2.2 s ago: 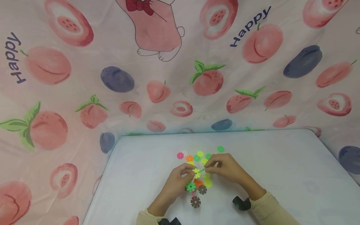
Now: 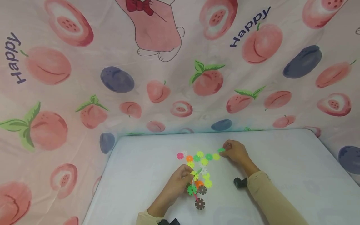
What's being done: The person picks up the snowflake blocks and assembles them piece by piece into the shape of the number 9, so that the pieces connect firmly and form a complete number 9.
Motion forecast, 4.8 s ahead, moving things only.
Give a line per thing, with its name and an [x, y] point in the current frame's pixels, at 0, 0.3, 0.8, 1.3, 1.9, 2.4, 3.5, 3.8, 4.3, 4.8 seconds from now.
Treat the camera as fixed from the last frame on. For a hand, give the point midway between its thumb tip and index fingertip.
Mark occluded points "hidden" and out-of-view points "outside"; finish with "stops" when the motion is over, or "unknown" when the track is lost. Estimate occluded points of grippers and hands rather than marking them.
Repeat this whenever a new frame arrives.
green snowflake block: [221, 150] [221, 150] [219, 156] [215, 163] [210, 169] [208, 170] [205, 170] stops
right hand: [223, 151] [224, 152] [221, 155] [215, 161] [211, 167] [208, 168] [207, 169] [207, 169] [205, 167] [204, 165]

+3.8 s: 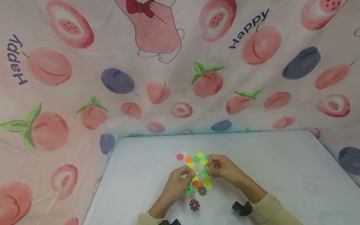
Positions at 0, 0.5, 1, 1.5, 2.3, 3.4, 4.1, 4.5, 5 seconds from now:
green snowflake block: [205, 171] [205, 170] [204, 169] [200, 165] [195, 164] [195, 164] [195, 165] stops
yellow snowflake block: hidden hidden hidden hidden [216, 155] [215, 161] [208, 164] [205, 164] [204, 164]
right hand: [207, 170] [205, 168] [204, 165] [208, 157] [215, 155] [216, 159] [210, 163] [207, 165] [206, 166]

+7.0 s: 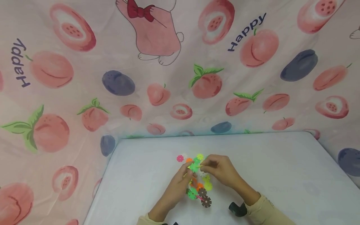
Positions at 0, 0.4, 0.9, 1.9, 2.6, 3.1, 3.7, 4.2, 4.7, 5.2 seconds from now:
green snowflake block: [195, 167] [195, 170] [188, 171] [184, 174] [187, 175] stops
yellow snowflake block: [200, 166] [188, 170] [189, 169] [190, 169] [191, 170] hidden hidden hidden hidden hidden
left hand: [195, 165] [196, 170] [189, 171] [188, 170] [190, 170] stops

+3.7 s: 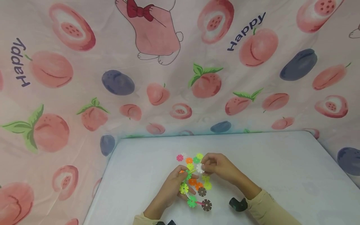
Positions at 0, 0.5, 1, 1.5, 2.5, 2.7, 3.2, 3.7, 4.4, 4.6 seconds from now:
multicolored snowflake block chain: [188, 191] [189, 190] [189, 191] [189, 191] [190, 190] [190, 190] [193, 192] [195, 191] [197, 193] [198, 193]
green snowflake block: [188, 175] [189, 175] [188, 177] [188, 176] [190, 176] [190, 176] [191, 178] [190, 179] [191, 183] [191, 183]
white snowflake block: [200, 168] [199, 168] [200, 168] [200, 168] [199, 169] [198, 169] [198, 168] [192, 168] stops
right hand: [202, 167] [202, 167] [202, 166] [201, 166] [201, 168] [201, 168] [201, 165] [209, 157] stops

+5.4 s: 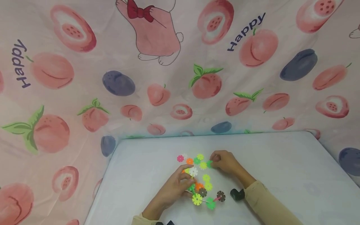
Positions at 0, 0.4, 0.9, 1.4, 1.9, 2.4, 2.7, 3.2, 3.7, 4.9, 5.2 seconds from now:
multicolored snowflake block chain: [198, 195] [198, 196] [198, 197] [197, 197] [196, 198] [197, 197] [195, 194] [190, 195] [192, 196] [192, 199] [192, 199]
green snowflake block: [192, 187] [192, 189] [191, 188] [191, 189] [190, 190] [192, 189] [187, 187] [183, 185] [184, 187] [185, 193] [185, 193]
white snowflake block: [193, 172] [195, 173] [194, 173] [195, 173] [195, 173] [195, 173] [190, 171] [185, 171] [184, 172] [187, 179] [187, 179]
green snowflake block: [209, 164] [207, 166] [203, 168] [201, 170] [200, 171] [200, 170] [195, 167] [192, 168] [188, 169] [191, 173] [192, 173]
yellow snowflake block: [206, 179] [206, 179] [206, 179] [206, 179] [206, 179] [206, 179] [206, 179] [206, 179] [205, 178] [206, 174] [203, 172]
left hand: [195, 173] [196, 174] [196, 173] [196, 173] [195, 172] [196, 172] [192, 171] [187, 167] [184, 169] [188, 174] [188, 175]
right hand: [212, 162] [210, 164] [206, 167] [204, 170] [203, 171] [203, 171] [204, 167] [206, 171] [206, 176] [207, 171] [206, 171]

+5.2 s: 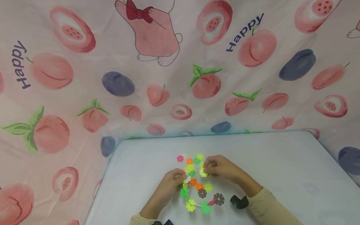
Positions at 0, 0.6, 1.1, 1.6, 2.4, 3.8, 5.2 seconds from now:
multicolored snowflake block chain: [192, 199] [191, 201] [190, 202] [186, 200] [190, 198] [196, 191] [195, 200]
green snowflake block: [184, 193] [185, 195] [185, 195] [182, 192] [185, 190] [192, 194] [191, 202]
yellow snowflake block: [185, 186] [186, 187] [186, 187] [185, 185] hidden [188, 187] [189, 193]
yellow snowflake block: [203, 172] [201, 174] [201, 175] [200, 175] [200, 171] [189, 166] [191, 173]
yellow snowflake block: [208, 187] [208, 187] [208, 187] [208, 187] [208, 187] [208, 186] [199, 170]
right hand: [205, 171] [203, 172] [202, 173] [201, 173] [200, 168] [208, 187] [202, 172]

